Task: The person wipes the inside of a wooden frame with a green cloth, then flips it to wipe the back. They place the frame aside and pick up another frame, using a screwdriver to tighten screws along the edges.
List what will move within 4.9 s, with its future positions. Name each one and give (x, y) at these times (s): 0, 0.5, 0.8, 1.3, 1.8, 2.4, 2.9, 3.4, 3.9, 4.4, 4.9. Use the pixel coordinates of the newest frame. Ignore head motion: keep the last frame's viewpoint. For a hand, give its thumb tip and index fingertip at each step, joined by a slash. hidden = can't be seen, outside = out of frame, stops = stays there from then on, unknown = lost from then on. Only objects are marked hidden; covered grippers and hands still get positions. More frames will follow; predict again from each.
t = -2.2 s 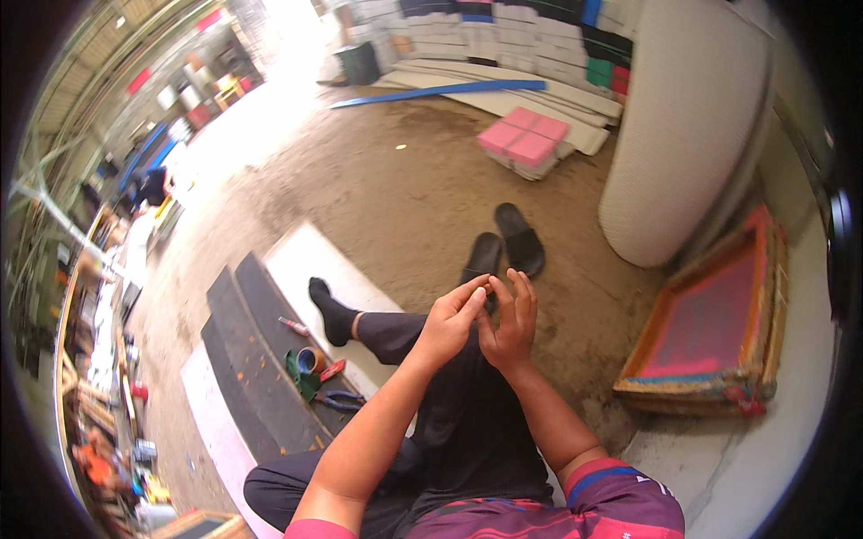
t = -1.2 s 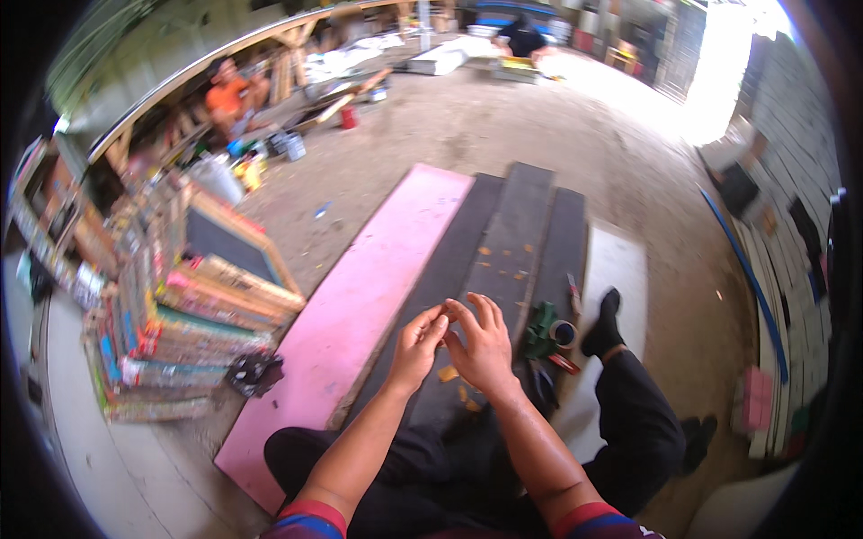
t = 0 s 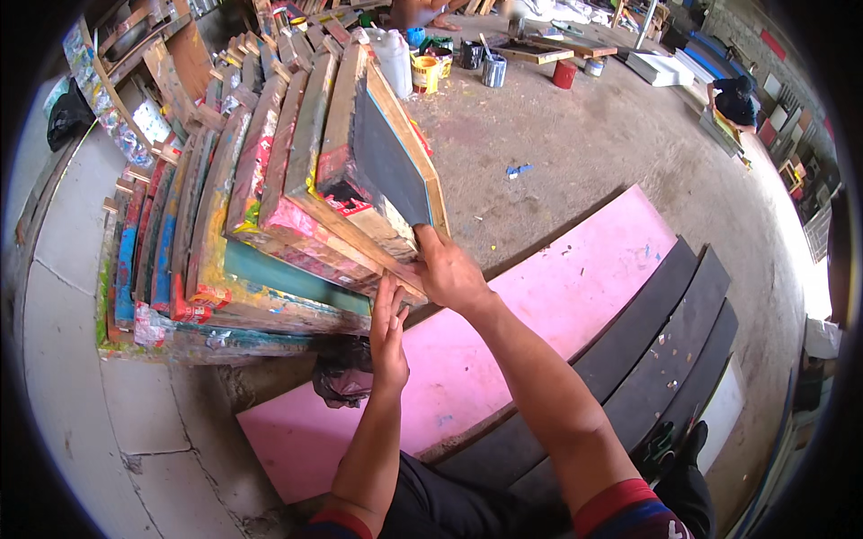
wooden screen frame with dark gray mesh: (387, 164) (431, 138) (511, 214) (582, 364) (575, 385) (577, 387) (577, 382) (583, 392) (570, 389) (567, 389) (560, 392)
left hand: (394, 316)/(383, 277) (451, 340)/(439, 276) (377, 302)/(433, 270) (530, 421)/(516, 386) (525, 451)/(504, 443) (513, 428)/(489, 438) (478, 352)/(471, 318) (486, 409)/(473, 392) (499, 446)/(472, 442) (482, 384)/(502, 377) (487, 440)/(503, 418)
right hand: (420, 261)/(421, 236) (465, 283)/(474, 248) (548, 350)/(552, 321) (597, 421)/(598, 409) (589, 436)/(589, 427) (590, 439)/(595, 423) (578, 428)/(601, 429) (615, 421)/(637, 406) (616, 391)/(631, 371) (593, 446)/(623, 449) (626, 408)/(650, 392)

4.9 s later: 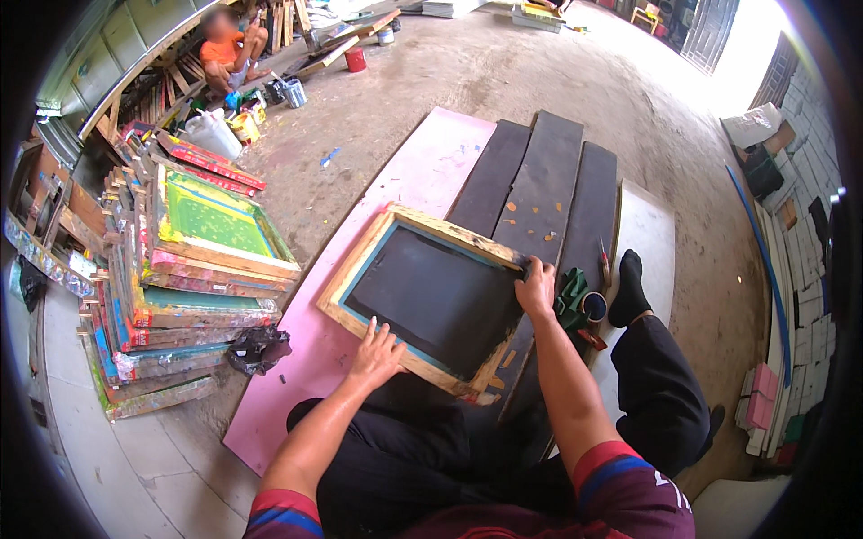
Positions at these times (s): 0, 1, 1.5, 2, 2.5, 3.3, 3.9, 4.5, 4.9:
wooden screen frame with dark gray mesh: (429, 298) (463, 302) (463, 298) (456, 300) (478, 297) (484, 288) (476, 296) stops
red-handled screwdriver: (604, 264) (604, 264) (600, 259) (535, 277) (560, 289) (486, 345) (402, 338) (394, 350) (472, 288)
left hand: (402, 370)/(400, 344) (509, 375)/(499, 350) (544, 362)/(536, 343) (413, 326)/(398, 308) (400, 332)/(386, 325) (403, 312)/(389, 297) (390, 318)/(387, 306) (389, 326)/(386, 312) (396, 311)/(393, 307)
right hand: (519, 283)/(534, 257) (556, 274)/(569, 269) (589, 277)/(598, 272) (521, 293)/(545, 279) (556, 297)/(572, 296) (482, 353)/(503, 357) (419, 354)/(423, 340) (410, 363)/(415, 358) (472, 307)/(486, 303)

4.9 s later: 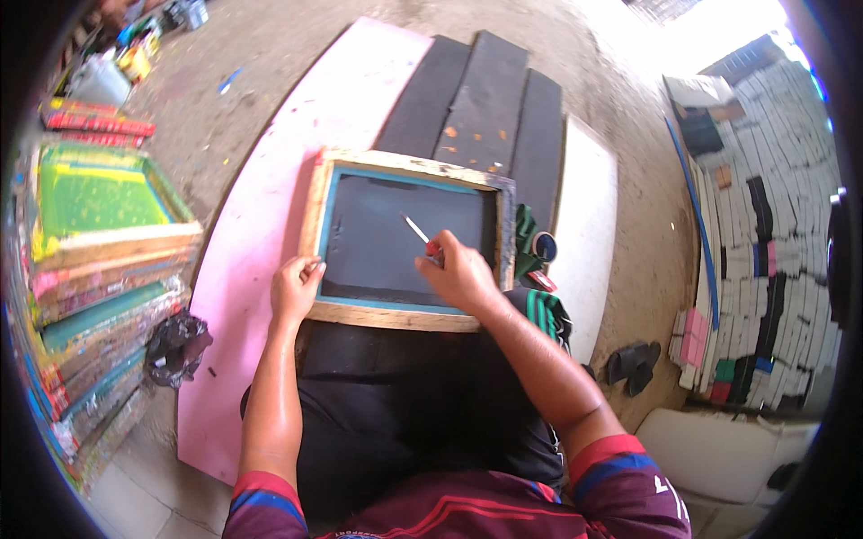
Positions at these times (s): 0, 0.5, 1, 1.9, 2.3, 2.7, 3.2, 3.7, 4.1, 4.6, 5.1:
red-handled screwdriver: (426, 243) (536, 278) (513, 291) (480, 256) (344, 295) (346, 289) (329, 319) (325, 319) (336, 324) (324, 320) (320, 320)
pliers with dark blue handles: (547, 303) (547, 303) (520, 287) (452, 248) (290, 284) (261, 277) (273, 283) (278, 284) (275, 284) (288, 290) (285, 288)
left hand: (322, 266)/(318, 260) (438, 286)/(434, 279) (462, 281)/(455, 276) (446, 233)/(451, 226) (301, 274)/(297, 272) (278, 283)/(271, 277) (289, 300)/(275, 284) (285, 300)/(280, 285) (279, 293)/(275, 286) (292, 309)/(288, 285) (289, 307)/(286, 287)
right hand: (419, 260)/(434, 252) (523, 296)/(527, 292) (497, 303)/(509, 294) (450, 267)/(466, 258) (342, 311)/(353, 286) (357, 301)/(358, 287) (353, 336)/(341, 316) (353, 339)/(342, 319) (355, 333)/(354, 322) (351, 335)/(344, 322) (349, 337)/(342, 325)

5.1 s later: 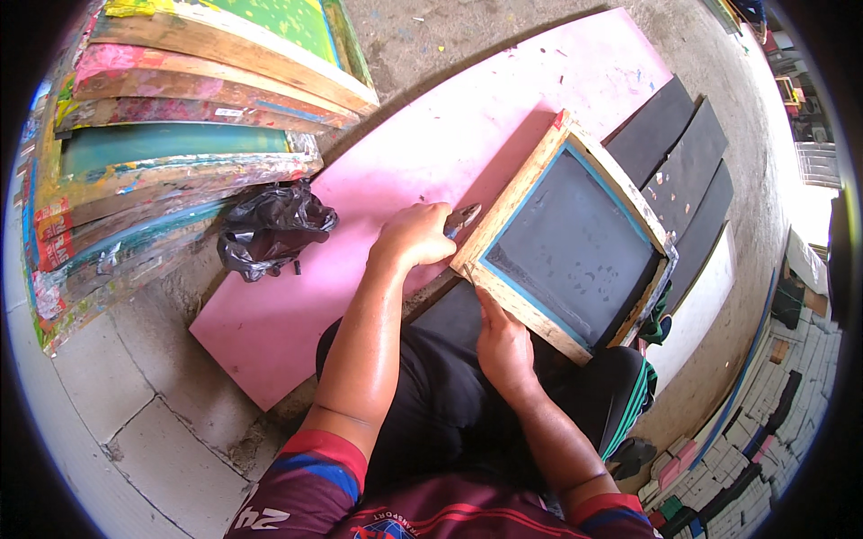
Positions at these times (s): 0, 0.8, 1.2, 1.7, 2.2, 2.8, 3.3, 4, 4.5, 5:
red-handled screwdriver: (476, 286) (474, 286) (474, 286) (490, 292) (484, 289) (484, 292) (485, 292) (484, 292) (484, 291) (492, 278)
right hand: (487, 315)/(483, 296) (482, 308)/(478, 289) (478, 307)/(475, 287) (494, 316)/(494, 296) (489, 317)/(490, 298) (491, 314)/(491, 295) (491, 317)/(491, 296) (489, 311)/(489, 292) (493, 303)/(487, 287) (503, 303)/(500, 280)

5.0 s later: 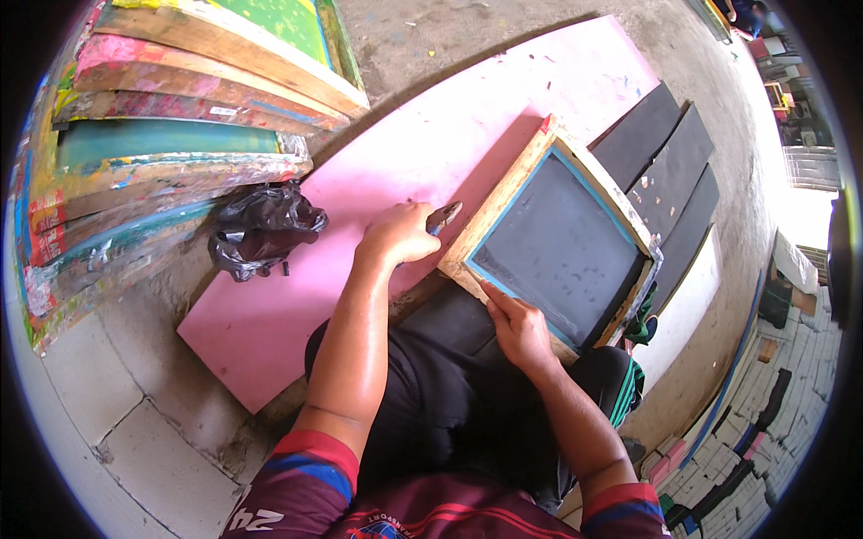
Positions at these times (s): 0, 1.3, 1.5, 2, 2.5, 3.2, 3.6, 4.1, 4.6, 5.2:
right hand: (490, 304)/(486, 282) (478, 302)/(476, 284) (481, 298)/(470, 289) (488, 291)/(485, 273) (488, 293)/(486, 273) (486, 290)/(484, 270) (483, 294)/(481, 271) (487, 283)/(479, 267) (489, 302)/(486, 281) (479, 301)/(479, 279)

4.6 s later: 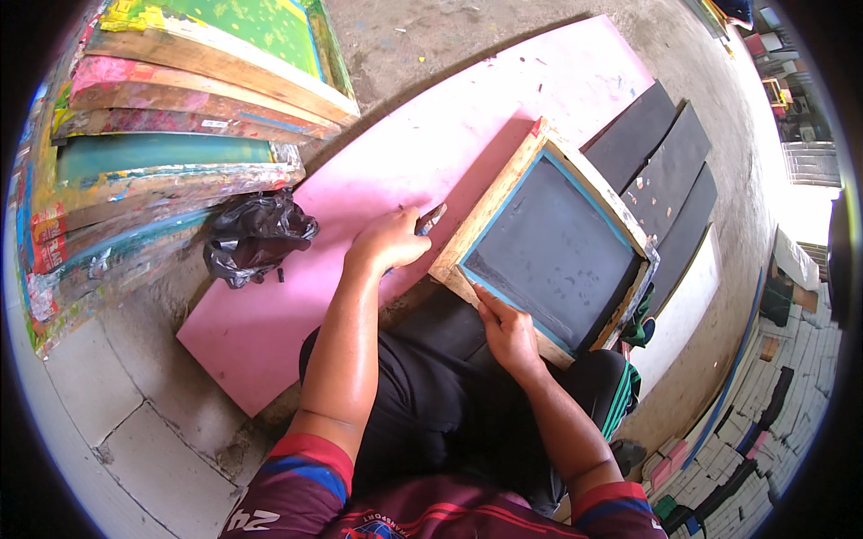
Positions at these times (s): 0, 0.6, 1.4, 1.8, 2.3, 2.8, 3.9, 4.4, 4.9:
red-handled screwdriver: (472, 284) (467, 285) (469, 286) (467, 283) (481, 275) (476, 276) (480, 286) (478, 265) (479, 271)
pliers with dark blue handles: (422, 226) (423, 229) (424, 228) (423, 228) (421, 229) (430, 232) (430, 241) stops
left hand: (418, 241)/(409, 231) (420, 241)/(413, 230) (418, 242)/(409, 227) (418, 243)/(410, 228) (417, 245)/(409, 235) (437, 241)/(421, 229) (403, 272)/(411, 249) (409, 266)/(414, 253) (411, 265)/(414, 254)
right hand: (481, 307)/(479, 286) (472, 306)/(472, 284) (473, 304)/(472, 286) (477, 298)/(473, 281) (490, 296)/(486, 276) (480, 299)/(479, 276) (487, 289)/(477, 280) (485, 285)/(484, 268) (480, 285)/(478, 264)

